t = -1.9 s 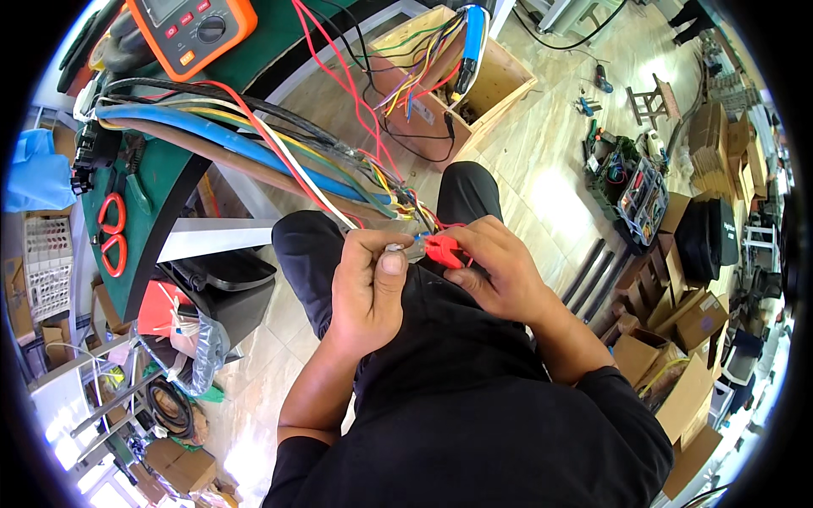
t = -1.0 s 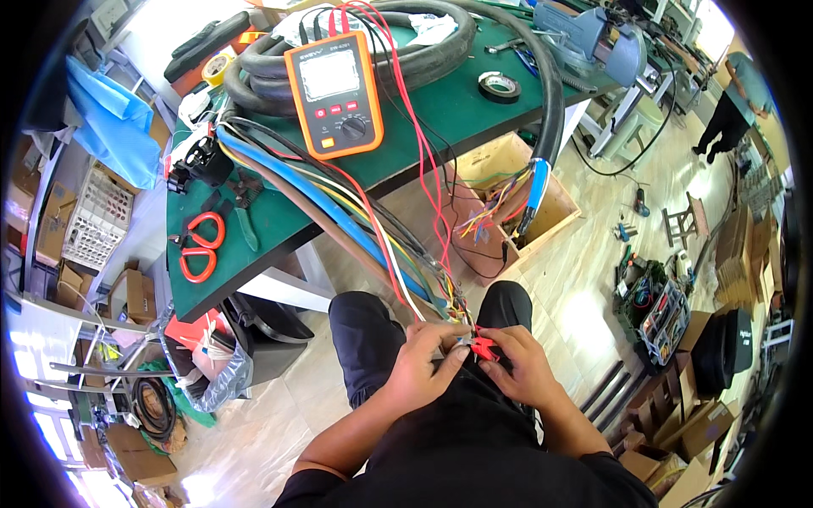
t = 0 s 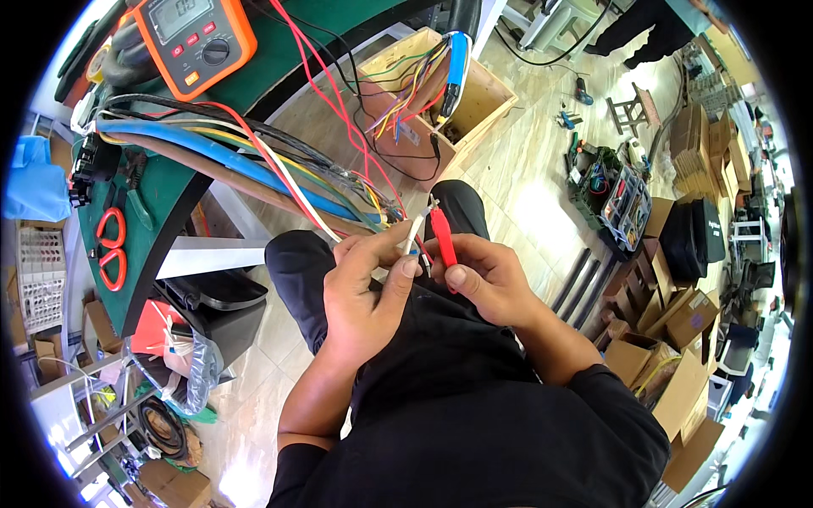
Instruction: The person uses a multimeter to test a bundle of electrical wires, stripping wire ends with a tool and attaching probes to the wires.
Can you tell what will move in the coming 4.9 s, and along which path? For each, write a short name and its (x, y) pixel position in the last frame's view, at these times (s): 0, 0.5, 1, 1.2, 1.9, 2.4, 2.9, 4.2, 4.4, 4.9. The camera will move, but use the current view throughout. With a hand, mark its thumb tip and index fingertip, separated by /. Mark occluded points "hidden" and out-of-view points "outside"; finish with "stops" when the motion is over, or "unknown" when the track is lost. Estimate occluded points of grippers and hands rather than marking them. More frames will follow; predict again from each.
red alligator clip: (442, 235) (441, 237) (468, 246) (443, 264) (429, 286) (431, 280) (439, 273) (425, 274) stops
white wire: (305, 203) (304, 206) (345, 232) (324, 218) (303, 218) (306, 222) (308, 227) (320, 218) (319, 215) (317, 209)
left hand: (410, 261)/(402, 227) (407, 272)/(397, 239) (353, 292)/(346, 281) (376, 289)/(365, 273) (400, 287)/(398, 269) (396, 282)/(393, 264) (402, 287)/(388, 254) (399, 278)/(403, 251) stops
right hand: (446, 271)/(429, 250) (450, 270)/(430, 253) (472, 275)/(453, 253) (451, 290)/(435, 262) (439, 310)/(429, 270) (439, 304)/(432, 264) (444, 302)/(434, 263) (433, 297)/(421, 262) (432, 294)/(422, 259) (428, 291)/(417, 256)

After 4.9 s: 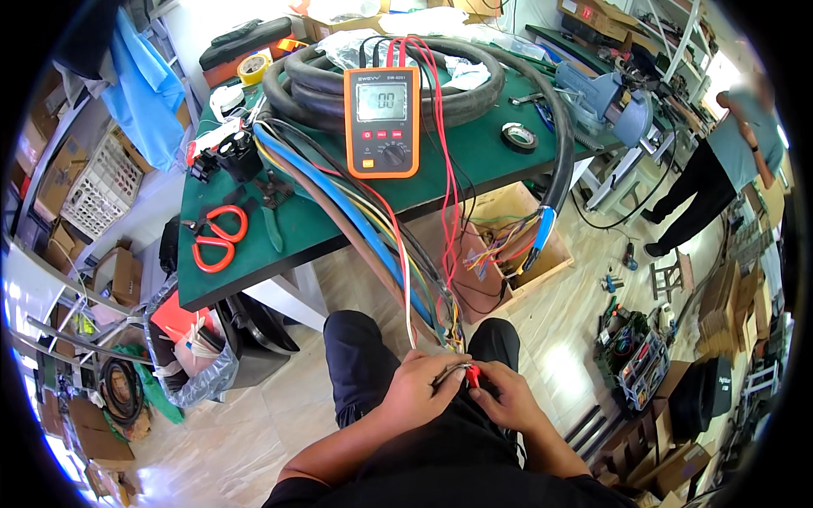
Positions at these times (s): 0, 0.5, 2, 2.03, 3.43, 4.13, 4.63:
red alligator clip: (473, 376) (460, 372) (458, 354) stops
left hand: (461, 372)/(467, 357) (448, 373)/(451, 360) (364, 156)/(342, 124) (363, 156)/(342, 124) (358, 164)/(344, 122) (363, 160)/(345, 125) (364, 164)/(336, 128)
right hand: (472, 393)/(472, 365) (484, 326)/(485, 319) (404, 167)/(409, 166) (403, 167)/(408, 166) (398, 166)/(408, 159) (407, 193)/(417, 168) (457, 259)/(465, 238)

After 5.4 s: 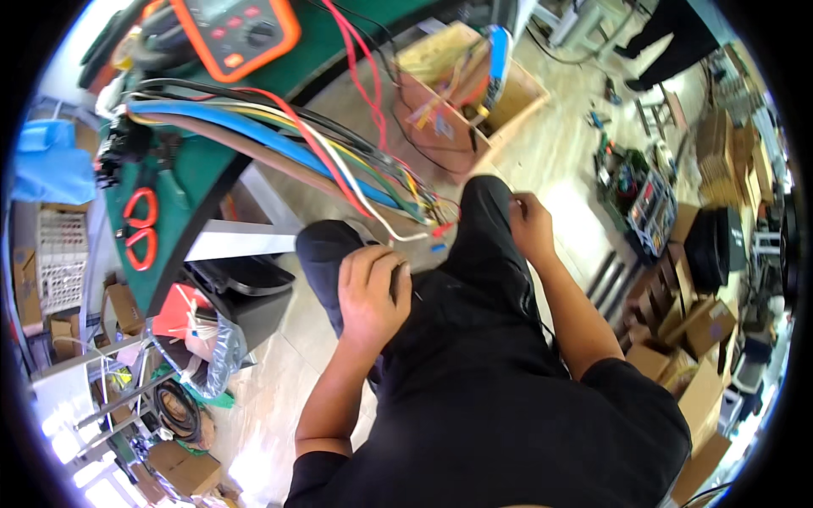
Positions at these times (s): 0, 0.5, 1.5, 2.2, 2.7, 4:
left hand: (401, 266)/(400, 255) (408, 251)/(404, 232) (264, 93)/(224, 72) (278, 100)/(227, 71) (281, 102)/(236, 79) unknown
right hand: (513, 201)/(514, 198) (510, 216)/(509, 213) (507, 210)/(505, 208) (503, 209)/(502, 210) (507, 212)/(504, 209) (497, 214)/(495, 212)

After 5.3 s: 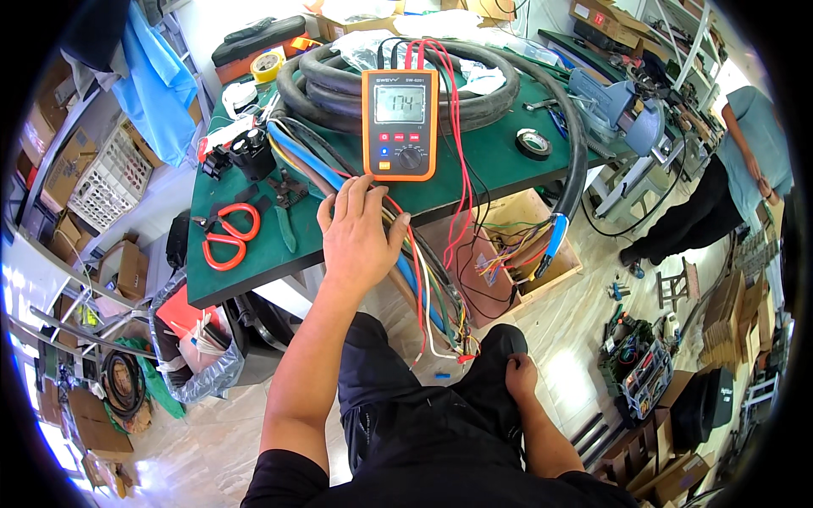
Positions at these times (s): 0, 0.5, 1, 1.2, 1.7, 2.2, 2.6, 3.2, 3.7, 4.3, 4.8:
left hand: (401, 218)/(382, 190) (401, 218)/(383, 190) (401, 218)/(383, 189) (403, 215)/(385, 174) (415, 206)/(397, 163) (415, 207)/(396, 159) stops

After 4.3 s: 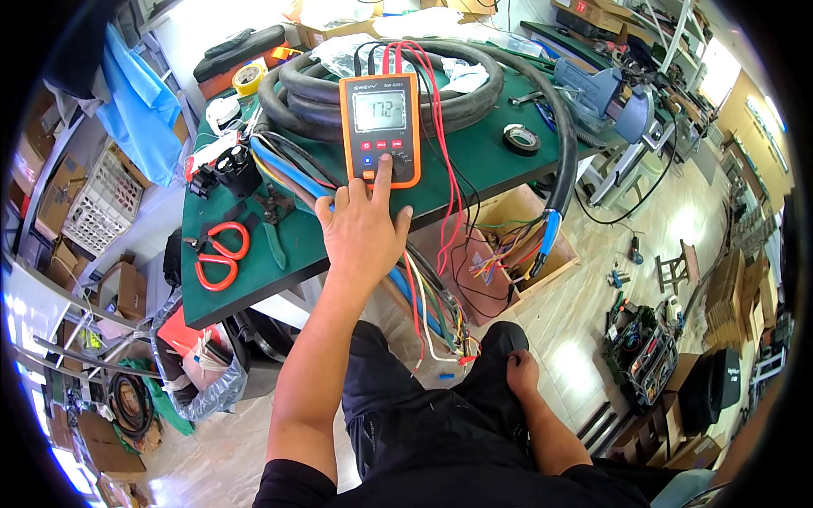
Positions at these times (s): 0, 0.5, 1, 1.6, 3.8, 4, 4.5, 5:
left hand: (401, 213)/(383, 161) (403, 212)/(383, 162) (403, 213)/(376, 173) (404, 214)/(376, 174) (393, 215)/(373, 184) (398, 215)/(379, 184) (400, 214)/(378, 182) (397, 213)/(370, 174)

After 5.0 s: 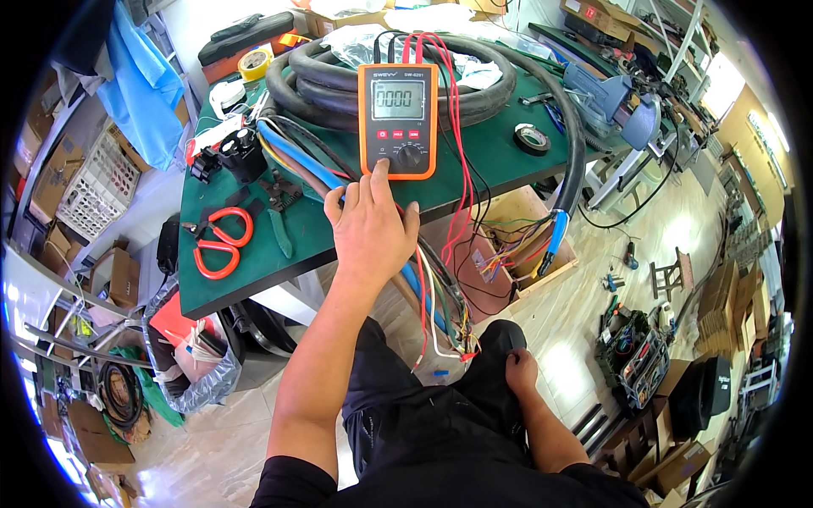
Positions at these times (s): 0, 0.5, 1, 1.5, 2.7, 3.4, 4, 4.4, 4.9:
red alligator clip: (469, 357) (469, 357) (469, 357) (469, 357) (469, 357) (469, 357) (469, 357) (463, 355) (483, 380)
white wire: (432, 307) (432, 307) (432, 307) (432, 307) (432, 307) (432, 307) (432, 307) (405, 298) (427, 308)
left hand: (409, 205)/(383, 164) (411, 207)/(385, 170) (410, 207)/(387, 175) (405, 208)/(392, 207) (399, 209)/(393, 207) (403, 209)/(394, 205) (431, 350)/(429, 332) (446, 361)/(449, 352) (479, 384)/(482, 375)

